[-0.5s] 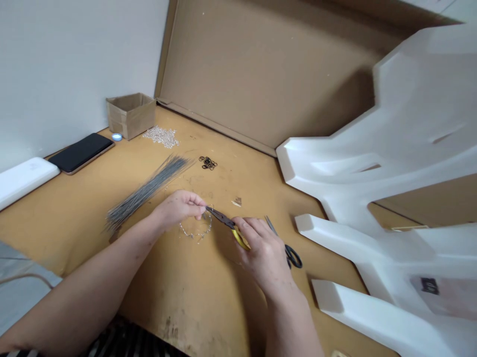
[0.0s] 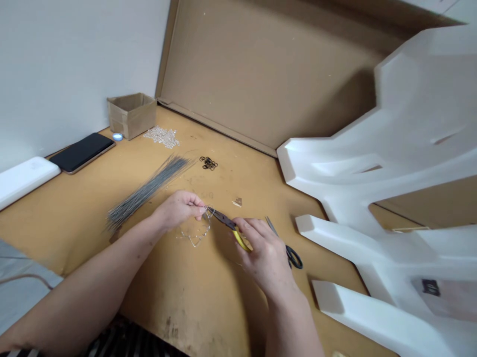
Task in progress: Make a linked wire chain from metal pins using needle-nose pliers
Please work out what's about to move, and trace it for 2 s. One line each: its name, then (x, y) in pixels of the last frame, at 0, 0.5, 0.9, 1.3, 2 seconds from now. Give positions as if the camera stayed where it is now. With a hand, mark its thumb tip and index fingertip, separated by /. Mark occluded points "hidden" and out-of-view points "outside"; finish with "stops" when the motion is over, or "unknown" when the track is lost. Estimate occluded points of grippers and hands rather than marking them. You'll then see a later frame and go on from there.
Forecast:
yellow-handled needle-nose pliers: (236, 230) (237, 231) (238, 232) (236, 224) (245, 214)
linked wire pin chain: (195, 228) (190, 228) (187, 232) (185, 231) (190, 223)
left hand: (205, 210)/(203, 212) (204, 212)/(198, 216) (202, 217)/(198, 221) (201, 219)/(199, 220) (208, 212)/(206, 212)
right hand: (237, 231)/(228, 222) (246, 229)/(229, 222) (247, 230)/(232, 226) (244, 222)/(232, 216) (254, 214)/(242, 206)

